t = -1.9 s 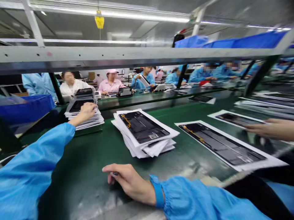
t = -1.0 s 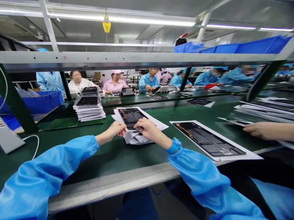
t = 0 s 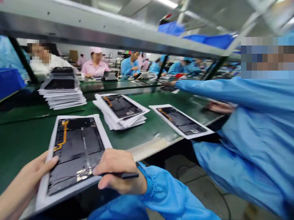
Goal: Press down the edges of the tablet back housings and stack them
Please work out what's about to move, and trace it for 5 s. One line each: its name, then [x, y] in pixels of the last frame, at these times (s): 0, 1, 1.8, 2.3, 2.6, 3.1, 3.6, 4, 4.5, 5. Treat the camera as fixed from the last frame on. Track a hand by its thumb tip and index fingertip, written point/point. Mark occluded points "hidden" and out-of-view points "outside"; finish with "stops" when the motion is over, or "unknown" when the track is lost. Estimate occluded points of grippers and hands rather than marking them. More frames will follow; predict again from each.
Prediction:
black tablet back housing on white sheet: [76, 151] [81, 152] [83, 149] stops
thin black pry stick: [120, 175] [76, 209] [64, 199] [66, 208] [62, 208] [60, 208] [70, 175] [71, 176] [72, 177] hidden
right hand: [103, 186]/[95, 176] [70, 196]/[56, 189] [68, 177]/[58, 188] [65, 185]/[56, 186] [62, 186]/[55, 187] [57, 191]/[54, 186] [68, 178]/[64, 166] [77, 176]/[55, 179] [70, 177]/[57, 184] [62, 187]/[63, 189]

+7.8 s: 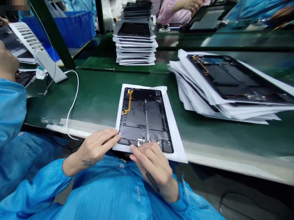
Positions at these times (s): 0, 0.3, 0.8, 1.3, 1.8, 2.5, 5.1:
black tablet back housing on white sheet: [145, 119] [145, 119] [145, 119] [145, 119] [145, 119] [145, 119] [141, 24]
thin black pry stick: [151, 179] [151, 179] [144, 142] [143, 145] [166, 158] [159, 183] hidden
left hand: [109, 141]/[120, 137] [115, 142]/[120, 140] [119, 146]/[127, 138] [115, 144]/[122, 139] [115, 142]/[122, 138] [127, 144]/[133, 139] [145, 9]/[141, 2]
right hand: [133, 153]/[129, 147] [137, 152]/[131, 146] [133, 138]/[127, 140] [130, 139]/[123, 141] [147, 147]/[140, 147] [146, 160]/[136, 155] [186, 120]/[174, 107]

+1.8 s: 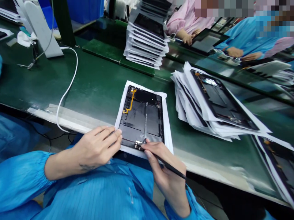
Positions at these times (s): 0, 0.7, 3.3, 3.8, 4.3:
black tablet back housing on white sheet: [143, 120] [143, 120] [162, 17] [157, 21] [157, 21]
black tablet back housing on white sheet: [221, 100] [221, 100] [221, 100] [217, 95] [219, 91]
thin black pry stick: [165, 164] [155, 187] hidden hidden hidden
left hand: [114, 141]/[121, 137] [126, 144]/[132, 139] outside [198, 111]/[199, 109] [218, 110]/[206, 114]
right hand: [146, 149]/[140, 150] [142, 162]/[135, 156] [191, 130]/[188, 117] [241, 119]/[226, 119] [224, 114]/[224, 114]

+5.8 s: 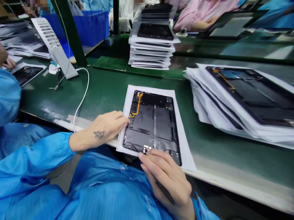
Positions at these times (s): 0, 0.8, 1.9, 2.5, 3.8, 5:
thin black pry stick: [163, 189] [160, 175] [136, 156] [133, 161] hidden hidden
left hand: [123, 124]/[128, 122] [130, 135]/[127, 140] [123, 134]/[124, 135] [120, 137]/[123, 136] [124, 146]/[132, 125] [125, 142]/[131, 127]
right hand: [146, 163]/[138, 157] [151, 155]/[139, 143] [136, 142]/[129, 142] [135, 145]/[126, 142] [140, 147]/[127, 140] [136, 144]/[126, 142]

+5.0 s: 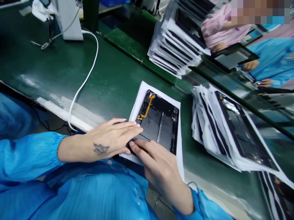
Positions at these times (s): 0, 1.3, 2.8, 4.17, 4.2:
thin black pry stick: hidden [175, 209] [160, 164] [183, 177] [179, 174]
left hand: [133, 149]/[142, 133] [124, 148]/[130, 145] [125, 154]/[134, 149] [134, 157]/[142, 150] [134, 156]/[143, 151]
right hand: [142, 152]/[130, 146] [163, 194]/[142, 164] [142, 150]/[138, 153] [160, 158]/[152, 157] [158, 156]/[150, 157]

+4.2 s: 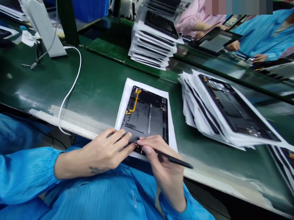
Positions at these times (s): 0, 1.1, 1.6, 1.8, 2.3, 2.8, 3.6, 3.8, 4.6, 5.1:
thin black pry stick: [164, 155] [151, 153] [168, 166] [170, 172] [162, 162] [168, 168] [152, 155] [164, 162] [186, 162] [161, 175]
left hand: [125, 149]/[133, 142] [114, 142]/[121, 140] [120, 141]/[123, 141] [124, 143]/[130, 142] [122, 144]/[128, 143] [119, 142]/[127, 143] [122, 142]/[128, 141] [121, 141]/[128, 141] [125, 149]/[136, 143] [122, 144]/[130, 144]
right hand: [145, 144]/[137, 146] [133, 142]/[127, 144] [149, 153]/[143, 153] [149, 153]/[143, 152] [141, 148]/[135, 148] [149, 154]/[143, 153] [139, 148]/[135, 152] [145, 151]/[140, 152] [158, 149]/[152, 149] [145, 155]/[139, 153]

